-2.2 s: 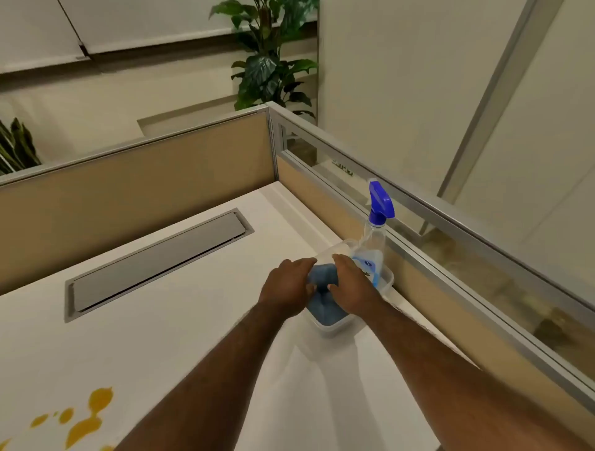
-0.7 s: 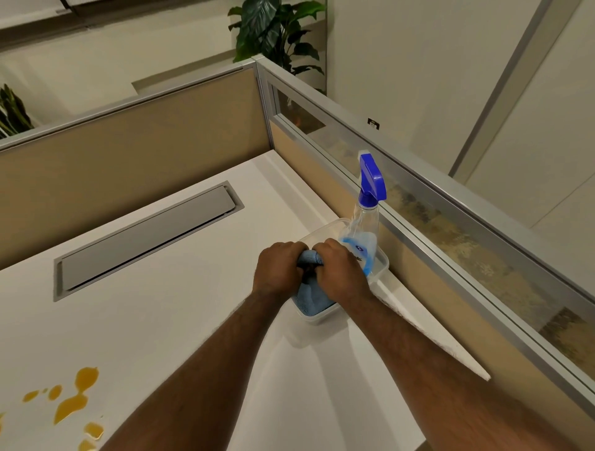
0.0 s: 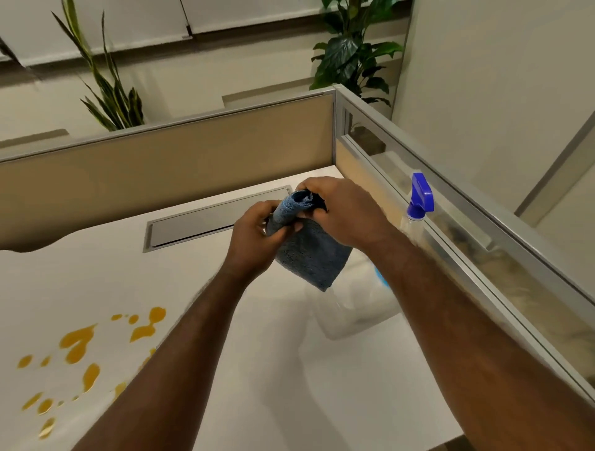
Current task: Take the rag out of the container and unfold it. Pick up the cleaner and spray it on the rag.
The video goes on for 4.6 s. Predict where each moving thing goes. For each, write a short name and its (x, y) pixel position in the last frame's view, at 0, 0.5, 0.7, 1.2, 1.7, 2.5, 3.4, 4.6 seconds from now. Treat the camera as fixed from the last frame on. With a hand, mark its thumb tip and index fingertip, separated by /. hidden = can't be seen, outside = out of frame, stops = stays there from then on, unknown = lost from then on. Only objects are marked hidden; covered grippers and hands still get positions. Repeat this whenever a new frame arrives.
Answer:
blue rag: (310, 244) (202, 280) (210, 302) (217, 281) (209, 260) (187, 233) (155, 229) (157, 249)
spray bottle of blue cleaner: (410, 232) (410, 232) (410, 232) (410, 232) (403, 241) (336, 221) (225, 295) (252, 283)
left hand: (298, 224)/(291, 204) (176, 266)/(214, 271) (195, 282)/(210, 280) (194, 269)/(203, 262) (189, 245)/(195, 240) (160, 216)/(164, 208) (134, 218)/(142, 211) (121, 238)/(133, 230)
right hand: (308, 205)/(297, 188) (213, 304)/(205, 290) (215, 351)/(207, 336) (370, 253)/(418, 240) (391, 212)/(404, 212) (289, 187)/(302, 173) (162, 252)/(173, 258) (214, 242)/(224, 240)

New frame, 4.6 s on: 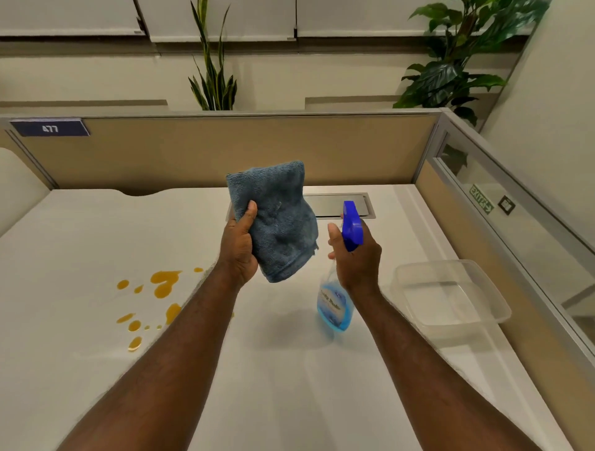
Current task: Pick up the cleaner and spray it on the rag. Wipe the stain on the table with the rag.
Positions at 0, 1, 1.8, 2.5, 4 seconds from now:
blue rag: (276, 219) (257, 263) (232, 346) (260, 286) (164, 278)
spray bottle of blue cleaner: (341, 273) (347, 299) stops
left hand: (256, 203)/(259, 199) (231, 247)/(242, 243) (197, 315)/(214, 309) (72, 325)/(69, 302) (70, 329)/(73, 306)
right hand: (332, 226)/(341, 227) (352, 276)/(385, 277) (246, 310)/(227, 324) (252, 277)/(263, 281) (128, 282)/(142, 261)

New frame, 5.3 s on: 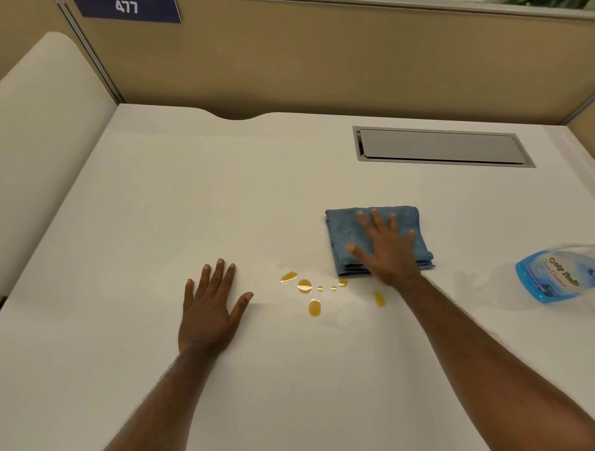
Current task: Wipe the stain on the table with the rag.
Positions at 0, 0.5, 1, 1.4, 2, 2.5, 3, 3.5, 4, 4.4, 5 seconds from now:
blue rag: (377, 240) (365, 238) (364, 238) (370, 236) (340, 237) (406, 271) (308, 266) (266, 229) (291, 292) (335, 263) (340, 256)
left hand: (246, 293)/(230, 263) (245, 290)/(230, 262) (243, 292)/(230, 263) (244, 292)/(230, 263) (245, 292)/(231, 264) (245, 293)/(231, 265) (240, 294)/(230, 265) (234, 290)/(210, 262) (230, 290)/(207, 264) (238, 296)/(216, 267) (236, 295)/(217, 264)
right hand: (349, 245)/(366, 213) (314, 244)/(337, 206) (317, 231)/(365, 215) (330, 230)/(356, 215) (320, 251)/(330, 224) (368, 284)/(387, 260) (264, 278)/(288, 249) (230, 254)/(242, 225) (300, 330)/(280, 301) (331, 294)/(336, 262) (295, 267)/(339, 233)

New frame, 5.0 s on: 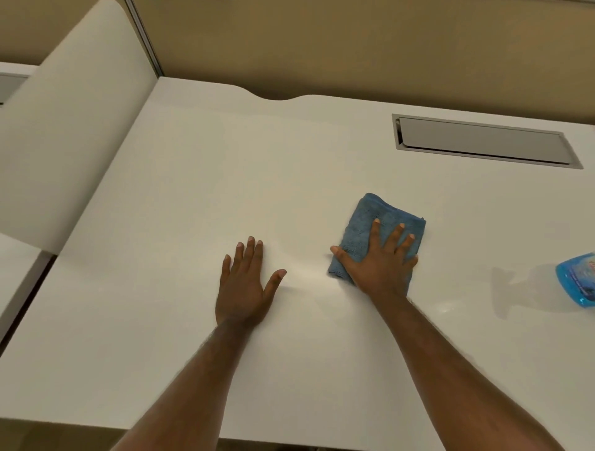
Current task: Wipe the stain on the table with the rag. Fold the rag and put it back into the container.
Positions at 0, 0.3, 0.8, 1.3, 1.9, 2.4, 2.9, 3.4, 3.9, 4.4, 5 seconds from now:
blue rag: (379, 242) (351, 232) (326, 235) (330, 231) (314, 260) (396, 289) (453, 290) (465, 269) (525, 298) (576, 349) (556, 441)
left hand: (278, 270)/(256, 240) (278, 269)/(256, 239) (272, 265)/(254, 238) (270, 273)/(251, 243) (265, 271)/(243, 244) (269, 276)/(248, 246) (305, 275)/(287, 241) (406, 231)/(417, 237) (477, 281)/(477, 251) (482, 307)/(511, 300) (520, 431)/(518, 407)
right hand: (334, 249)/(378, 219) (312, 250)/(344, 209) (301, 242)/(328, 211) (297, 242)/(317, 218) (318, 286)/(302, 266) (414, 320)/(394, 295) (471, 292)/(454, 296) (525, 267)/(475, 260) (543, 288)/(529, 254) outside/(568, 298) (574, 443)/(536, 391)

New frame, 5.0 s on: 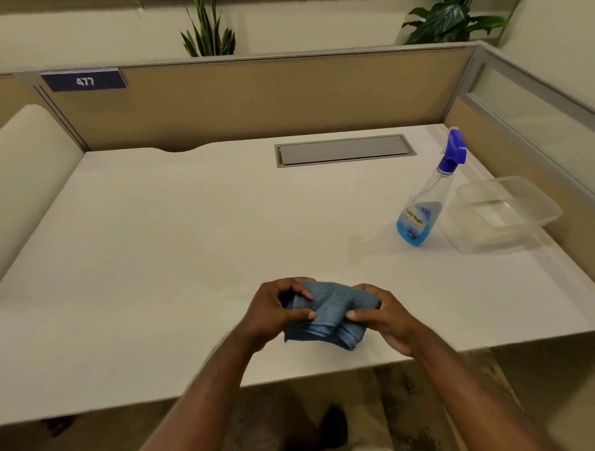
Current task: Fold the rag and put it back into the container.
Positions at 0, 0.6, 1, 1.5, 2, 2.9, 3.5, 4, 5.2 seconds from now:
blue rag: (330, 313) (450, 288) (574, 227) (514, 181) (518, 174) (501, 204) (488, 209) (512, 203) (512, 203)
spray bottle of blue cleaner: (431, 194) (431, 194) (431, 194) (431, 194) (431, 194) (431, 194) (431, 194) (431, 194) (571, 156)
left hand: (317, 318)/(312, 302) (428, 289)/(428, 278) (518, 250)/(513, 224) (520, 205)/(497, 185) (514, 175)/(481, 167) (493, 201)/(485, 179) (495, 220)/(476, 205) (469, 259)/(456, 249) (438, 265)/(402, 241)
right hand: (350, 315)/(346, 298) (470, 302)/(454, 276) (571, 238)/(590, 221) (508, 208)/(519, 182) (508, 203)/(515, 179) (492, 203)/(503, 197) (493, 222)/(491, 198) (461, 191)/(459, 180) (550, 168)/(577, 159)

